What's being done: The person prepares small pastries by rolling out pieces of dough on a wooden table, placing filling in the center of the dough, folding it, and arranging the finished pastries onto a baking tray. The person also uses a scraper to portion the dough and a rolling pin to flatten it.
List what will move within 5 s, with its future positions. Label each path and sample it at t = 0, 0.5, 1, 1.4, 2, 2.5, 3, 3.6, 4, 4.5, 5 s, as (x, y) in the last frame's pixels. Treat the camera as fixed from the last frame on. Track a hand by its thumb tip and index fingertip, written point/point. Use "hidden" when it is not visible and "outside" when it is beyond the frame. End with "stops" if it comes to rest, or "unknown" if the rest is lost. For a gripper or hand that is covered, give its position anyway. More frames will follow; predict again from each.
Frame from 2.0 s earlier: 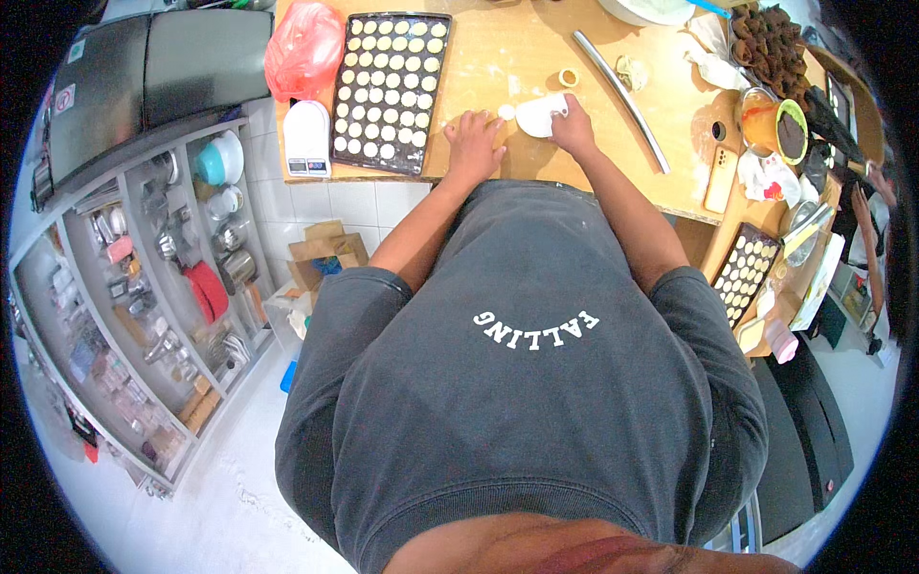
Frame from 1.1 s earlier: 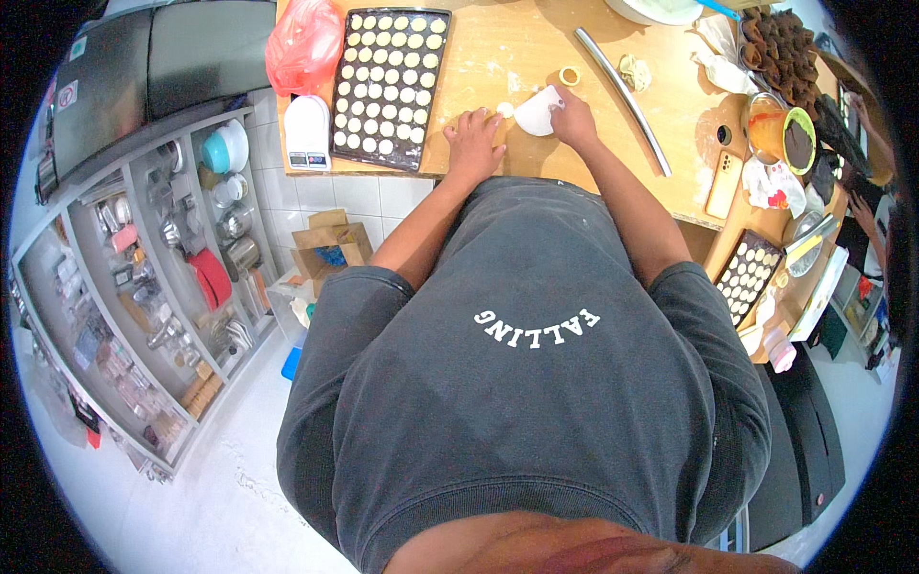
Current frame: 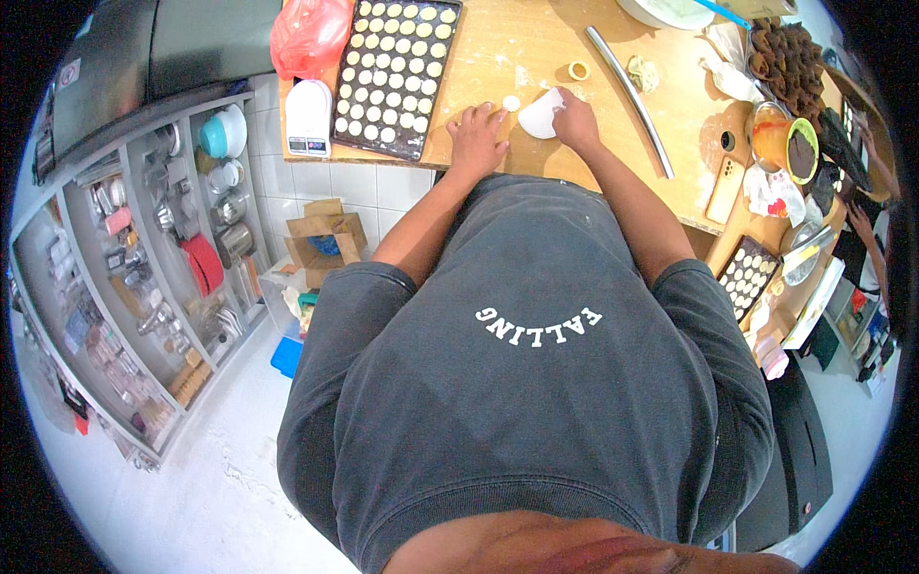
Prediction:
white plastic dough scraper: (540, 115) (540, 100) (538, 103) (537, 100) (537, 101) (528, 96) (516, 91) (504, 101) (488, 107) (482, 134) (474, 141)
small round dough disc: (511, 103) (511, 103) (511, 103) (511, 103) (511, 103) (508, 100) (478, 90) (457, 105) (398, 124) (410, 140) (405, 139)
right hand: (562, 110)/(560, 90) (558, 96)/(557, 78) (554, 96)/(550, 75) stops

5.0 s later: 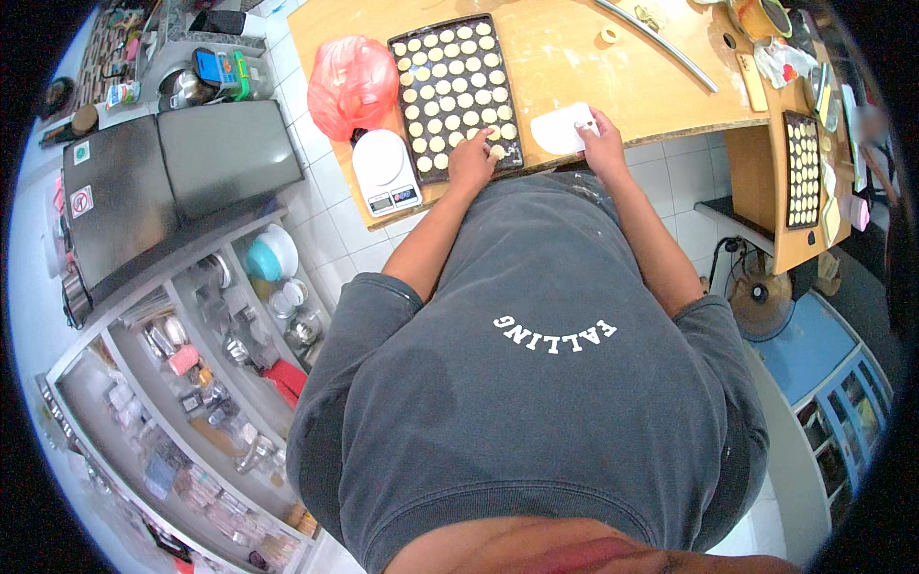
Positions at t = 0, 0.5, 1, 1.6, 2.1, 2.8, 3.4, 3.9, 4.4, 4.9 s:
white plastic dough scraper: (561, 129) (560, 132) (557, 132) (558, 131) (564, 120) (644, 90) (685, 48) stops
small floury piece of dough: hidden hidden hidden hidden hidden hidden hidden hidden (644, 17) (674, 34)
left hand: (493, 157)/(489, 134) (498, 161)/(494, 125) (492, 162)/(492, 128) (494, 162)/(499, 129) (472, 160)/(452, 128) (606, 114)/(592, 92) (640, 33)/(633, 20) (631, 26)/(634, 20) (644, 16)/(642, 11) (671, 29)/(662, 24)
right hand: (576, 124)/(578, 108) (576, 127)/(578, 113) (574, 125)/(576, 111) (573, 123)/(575, 109) (580, 115)/(581, 101) (655, 95)/(650, 83) (694, 52)/(689, 47) (695, 64)/(696, 58) (690, 63)/(691, 55) (687, 40)/(673, 28)

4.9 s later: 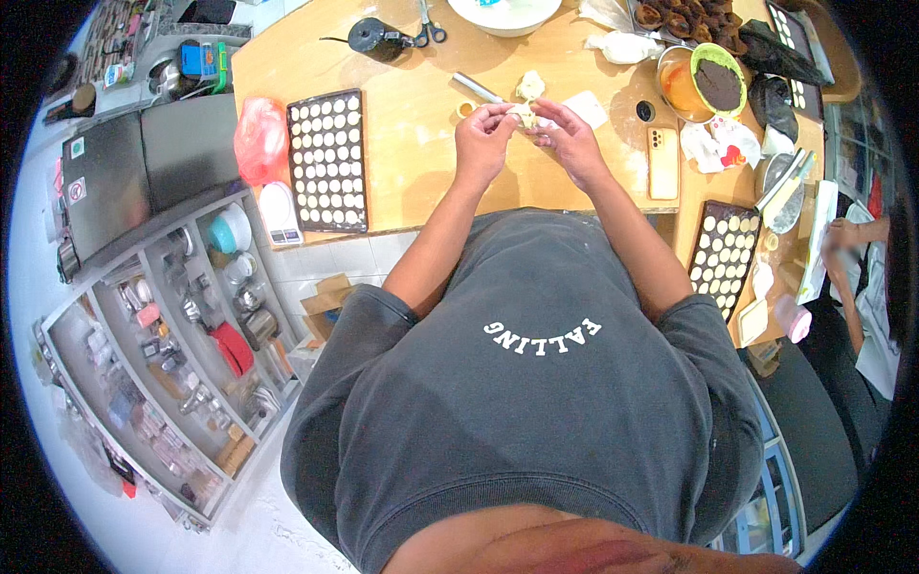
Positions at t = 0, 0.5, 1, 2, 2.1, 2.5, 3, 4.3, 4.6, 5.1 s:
small floury piece of dough: (526, 116) (509, 137) (461, 149) (375, 188) (378, 186) (375, 183) (379, 188) (370, 172) stops
left hand: (513, 116)/(511, 106) (494, 148)/(495, 140) (446, 159)/(446, 147) (362, 189)/(357, 155) (365, 194)/(358, 156) (366, 190)/(355, 149) (366, 199)/(352, 156) (361, 179)/(343, 134) (356, 172)/(343, 134) (360, 169)/(355, 129)
right hand: (542, 123)/(537, 105) (512, 137)/(510, 126) (470, 151)/(466, 142) (376, 197)/(381, 186) (380, 194)/(385, 183) (384, 195)/(388, 172) (387, 195)/(392, 171) (377, 170)/(378, 159) (376, 165)/(377, 155) (369, 173)/(369, 160)

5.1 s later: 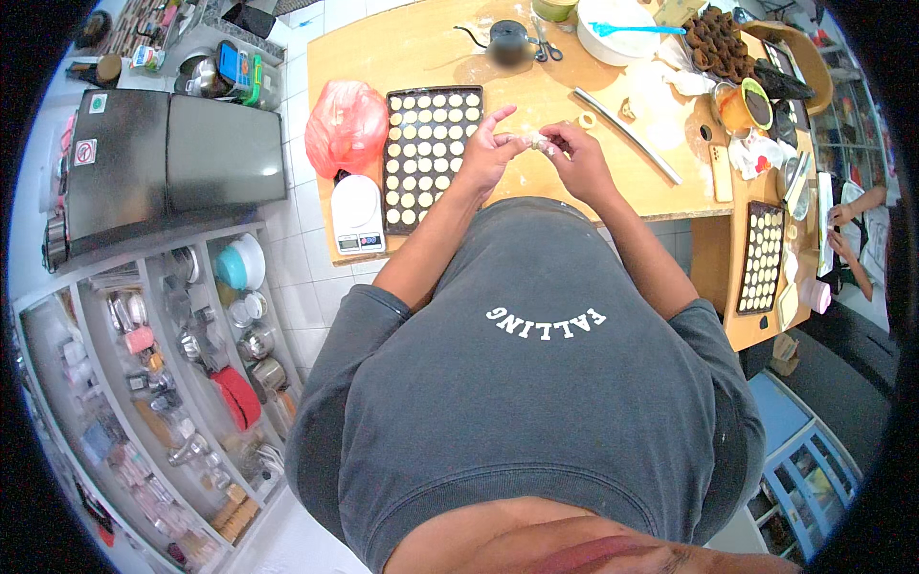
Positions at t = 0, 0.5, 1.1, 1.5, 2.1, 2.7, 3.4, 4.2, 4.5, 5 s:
small floury piece of dough: (536, 141) (531, 147) (542, 140) (534, 137) (529, 134) (544, 156) (598, 167) (695, 150) (711, 149) (701, 133)
left hand: (529, 142)/(512, 109) (523, 144)/(500, 112) (526, 141)/(508, 106) (524, 141)/(521, 132) (516, 137)/(519, 135) (532, 158)/(537, 154) (593, 160)/(594, 157) (691, 152)/(686, 149) (709, 152)/(704, 150) (699, 140)/(693, 132)
right hand: (542, 146)/(541, 134) (538, 150)/(537, 140) (543, 144)/(540, 145) (540, 134)/(535, 139) (534, 141)/(534, 136) (551, 164)/(549, 151) (609, 177)/(612, 162) (697, 151)/(694, 153) (717, 153)/(710, 148) (705, 134)/(701, 133)

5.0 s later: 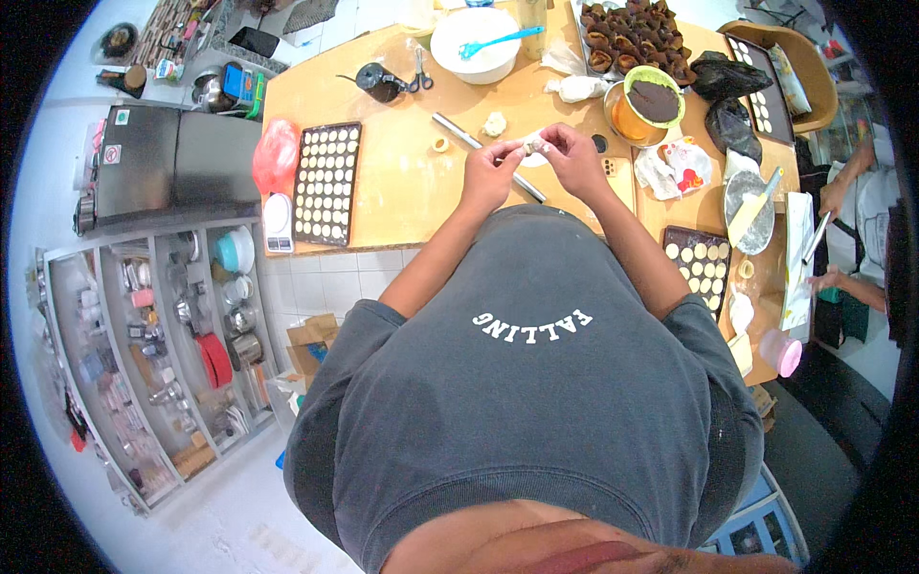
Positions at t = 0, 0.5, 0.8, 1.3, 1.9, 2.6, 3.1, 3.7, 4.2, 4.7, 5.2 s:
small floury piece of dough: (533, 143) (526, 138) (525, 145) (525, 149) (503, 164) (417, 189) (379, 198) (364, 196) (403, 198) (452, 191) (449, 189)
left hand: (521, 152)/(522, 144) (517, 144)/(516, 138) (514, 152)/(514, 144) (518, 158)/(520, 151) (494, 164)/(500, 159) (413, 187)/(419, 182) (380, 195)/(387, 190) (365, 194)/(371, 192) (369, 190)/(378, 187) (374, 202)/(381, 200) (371, 199)/(377, 195)
right hand: (538, 144)/(539, 143) (533, 143)/(533, 140) (529, 149)/(528, 142) (524, 150)/(525, 146) (506, 167)/(504, 156) (418, 192)/(421, 184) (382, 202)/(387, 175) (366, 202)/(370, 191) (405, 201)/(411, 197) (449, 192)/(460, 190) (449, 189)/(465, 182)

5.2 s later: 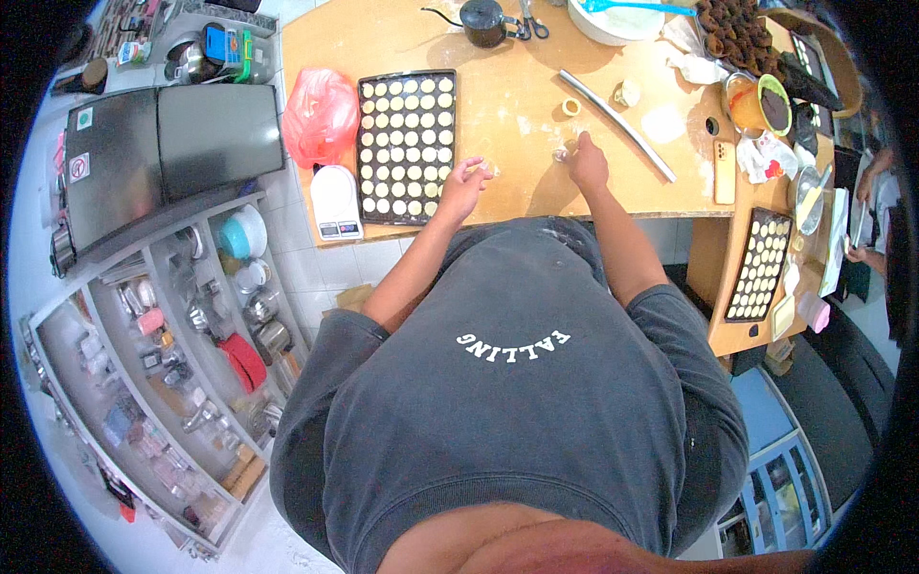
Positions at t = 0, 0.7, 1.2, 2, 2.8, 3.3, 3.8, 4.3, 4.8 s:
steel rolling pin: (622, 122) (622, 122) (622, 122) (621, 120) (628, 175) (628, 168) (628, 162) (627, 167) (626, 174)
left hand: (485, 167)/(482, 161) (474, 180)/(471, 169) (489, 179)/(484, 170) (502, 187)/(495, 180) (557, 210)/(534, 186) (584, 194)/(574, 159) (596, 193)/(572, 144) (593, 200)/(572, 154) (589, 212)/(565, 166)
right hand: (562, 154)/(580, 147) (561, 178)/(561, 150) (565, 177)/(560, 147) (625, 143)/(635, 120) (625, 184)/(639, 183) (622, 174)/(638, 172) (619, 163)/(636, 178) (620, 176)/(622, 164) (624, 183)/(610, 164)

